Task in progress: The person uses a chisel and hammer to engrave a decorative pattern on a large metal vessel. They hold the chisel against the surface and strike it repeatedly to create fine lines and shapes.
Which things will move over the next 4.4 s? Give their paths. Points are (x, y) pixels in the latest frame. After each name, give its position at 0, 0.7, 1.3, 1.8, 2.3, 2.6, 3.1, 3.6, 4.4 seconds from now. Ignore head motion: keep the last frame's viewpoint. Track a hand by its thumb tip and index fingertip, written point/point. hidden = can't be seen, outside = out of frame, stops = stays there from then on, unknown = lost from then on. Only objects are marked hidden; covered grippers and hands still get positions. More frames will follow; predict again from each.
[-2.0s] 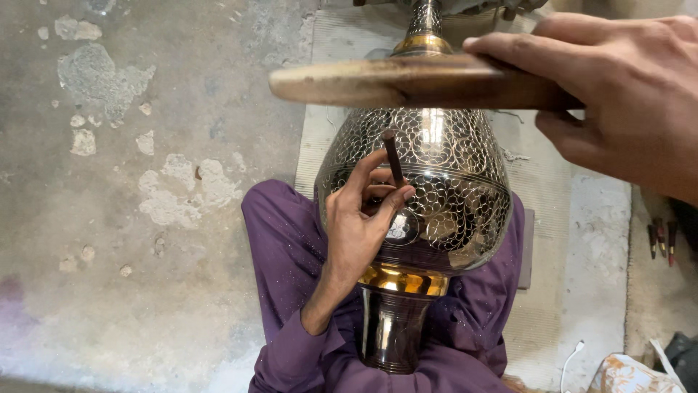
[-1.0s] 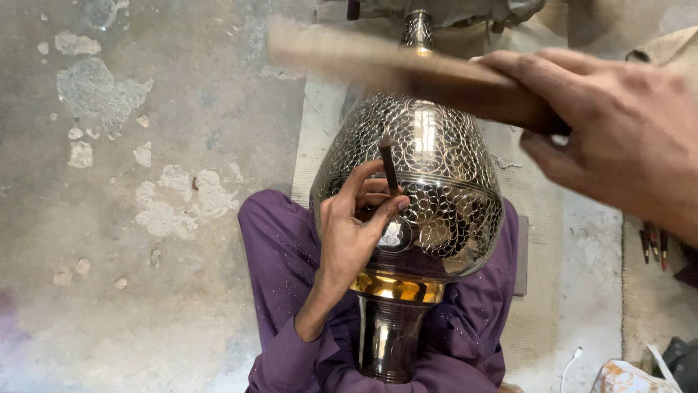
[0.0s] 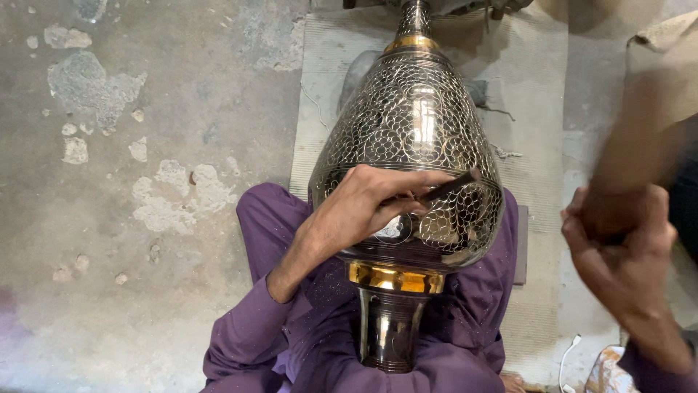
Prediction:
thin metal chisel: (448, 187) (431, 176) (433, 173) (397, 172) (379, 186) (371, 193) (382, 166) (382, 169) (386, 171)
wooden stick mallet: (630, 153) (538, 174) (546, 90) (484, 59) (401, 88) (409, 114) (458, 82) (427, 97) (431, 123)
left hand: (421, 212)/(449, 176) (411, 203)/(427, 163) (416, 203)/(430, 163) (408, 203)/(394, 167) (402, 208)/(381, 175) (397, 211)/(373, 185) (402, 195)/(382, 160) (401, 195)/(382, 162) (405, 200)/(387, 168)
right hand: (558, 209)/(593, 188) (550, 219)/(569, 184) (592, 171)/(604, 98) (556, 139)/(525, 67) (540, 121)/(475, 47) (544, 125)/(471, 75) (548, 117)/(505, 48) (520, 114)/(455, 57) (537, 124)/(478, 86)

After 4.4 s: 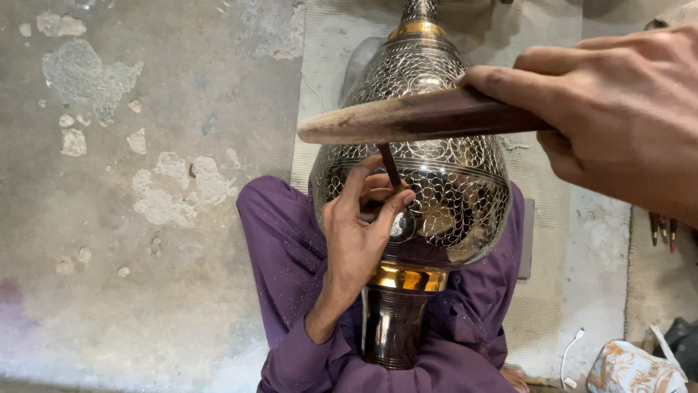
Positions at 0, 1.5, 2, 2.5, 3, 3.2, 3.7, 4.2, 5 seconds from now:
thin metal chisel: (389, 165) (450, 198) (434, 176) (441, 179) (402, 177) (388, 177) (389, 163) stops
wooden stick mallet: (436, 116) (518, 181) (575, 138) (560, 128) (482, 96) (454, 128) (501, 124) (458, 88) (419, 101)
left hand: (408, 195)/(390, 162) (424, 215)/(457, 188) (414, 206)/(430, 161) (417, 206)/(434, 166) (409, 205)/(398, 168) (405, 203)/(386, 168) (405, 193)/(389, 157) (405, 190)/(385, 153) (408, 193)/(389, 158)
right hand: (548, 117)/(487, 76) (586, 218)/(577, 170) (584, 207)/(626, 157) (613, 202)/(606, 139) (585, 152)/(544, 81) (553, 139)/(491, 91) (611, 154)/(548, 91) (556, 123)/(517, 69) (537, 110)/(472, 56)

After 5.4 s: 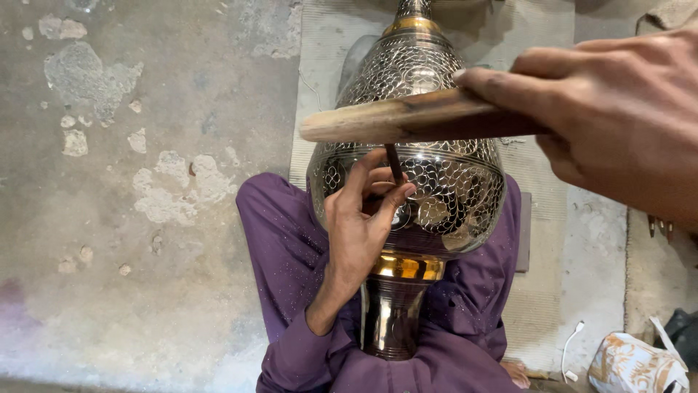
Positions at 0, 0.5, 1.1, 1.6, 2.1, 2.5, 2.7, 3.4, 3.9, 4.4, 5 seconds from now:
thin metal chisel: (394, 162) (404, 159) (419, 156) (442, 156) (466, 164) (478, 201) (481, 216) (439, 154) (411, 153) (383, 166) (421, 147)
wooden stick mallet: (434, 117) (461, 109) (512, 128) (523, 124) (548, 152) (561, 185) (645, 270) (682, 103) (480, 68) (446, 65) (511, 128)
left hand: (408, 188)/(394, 154) (410, 188)/(400, 149) (413, 186)/(416, 148) (418, 186)/(433, 145) (435, 192)/(459, 151) (435, 210)/(477, 188) (435, 210)/(476, 201) (421, 181)/(434, 143) (416, 186)/(408, 146) (405, 192)/(385, 158) (422, 185)/(417, 139)
right hand: (531, 122)/(478, 79) (567, 135)/(513, 66) (602, 161)/(569, 89) (597, 183)/(587, 117) (592, 206)/(613, 161) (570, 227)/(596, 220) (565, 237)/(602, 232) (613, 183)/(625, 129) (592, 129)/(546, 55) (560, 128)/(517, 64) (594, 164)/(561, 115)

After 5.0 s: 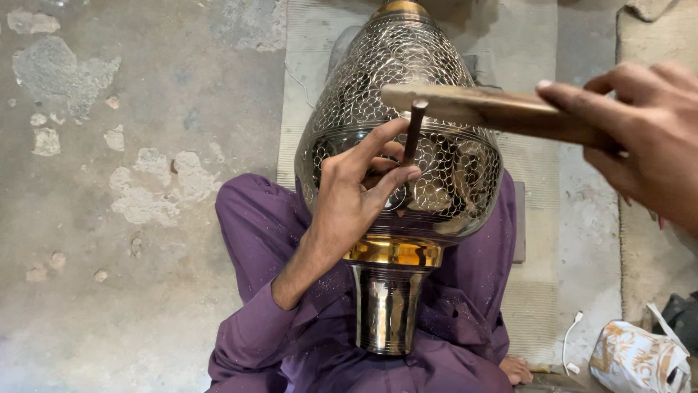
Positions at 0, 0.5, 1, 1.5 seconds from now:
wooden stick mallet: (502, 114) (508, 55) (536, 71) (595, 69)
left hand: (415, 172)/(408, 123) (414, 170)/(412, 128) (417, 169)/(419, 125) (414, 174)/(422, 129)
right hand: (587, 146)/(552, 96) (596, 118)/(562, 39) (582, 127)/(563, 60) (585, 137)/(599, 70)

